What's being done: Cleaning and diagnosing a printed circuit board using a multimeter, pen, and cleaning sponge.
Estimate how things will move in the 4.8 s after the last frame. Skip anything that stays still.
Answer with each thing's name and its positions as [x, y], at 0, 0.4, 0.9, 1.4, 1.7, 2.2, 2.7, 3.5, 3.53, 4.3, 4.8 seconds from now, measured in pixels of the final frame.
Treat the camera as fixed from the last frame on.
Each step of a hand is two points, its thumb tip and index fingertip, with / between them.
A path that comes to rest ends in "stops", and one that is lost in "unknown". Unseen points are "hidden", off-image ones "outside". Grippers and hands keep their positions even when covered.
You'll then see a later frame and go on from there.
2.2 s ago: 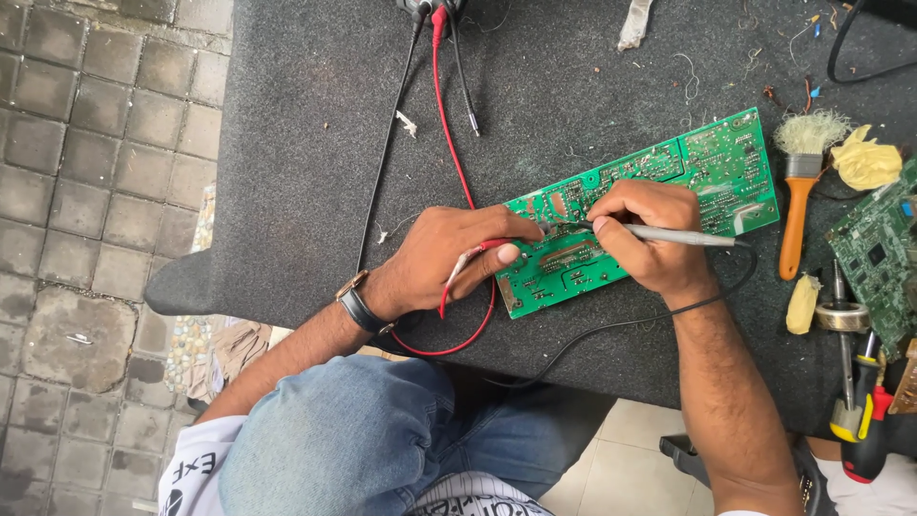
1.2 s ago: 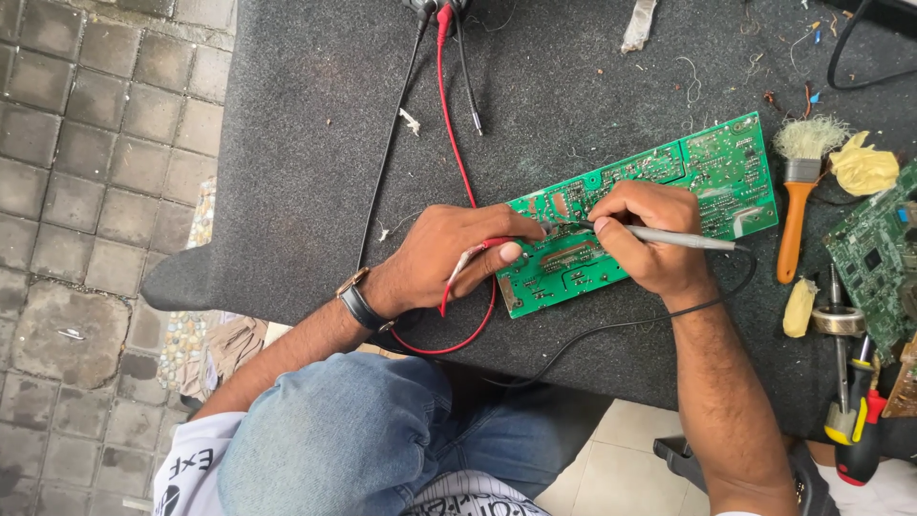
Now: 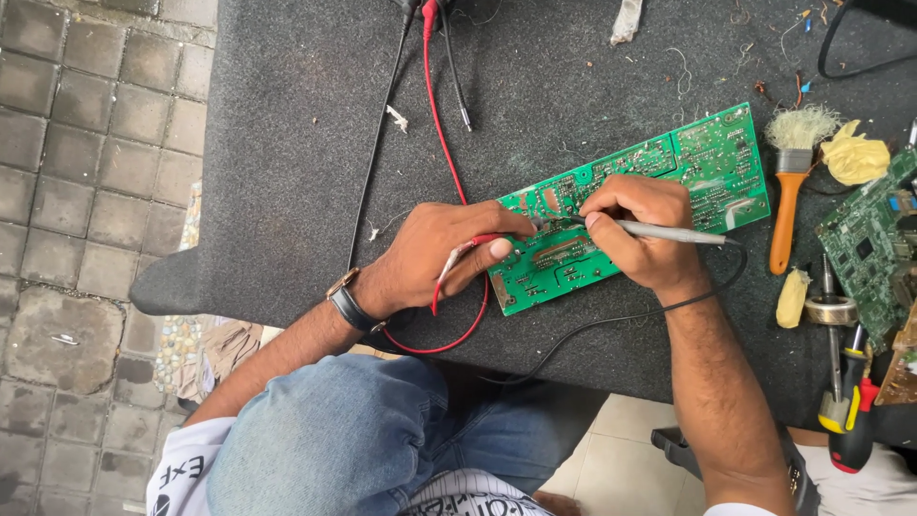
red multimeter probe: [467, 245] [469, 244] [468, 243] [465, 242] [466, 242] [468, 246] [469, 247] [505, 275] [506, 275] [491, 263] [488, 260]
grey multimeter probe with black lead: [649, 231] [650, 231] [650, 232] [654, 230] [649, 232] [670, 232] [661, 231] stops
left hand: [510, 243]/[537, 233] [509, 242]/[537, 230] [509, 241]/[536, 231] [509, 240]/[534, 230] [508, 239]/[535, 231] [510, 246]/[538, 237] [508, 248]/[539, 237] [547, 265]/[565, 250] [546, 264]/[564, 250] [533, 255]/[556, 244] [532, 253]/[555, 242]
right hand: [591, 210]/[584, 221] [591, 209]/[585, 222] [592, 210]/[584, 223] [592, 211]/[585, 221] [591, 210]/[582, 224] [603, 206]/[598, 217] [600, 209]/[596, 223] stops

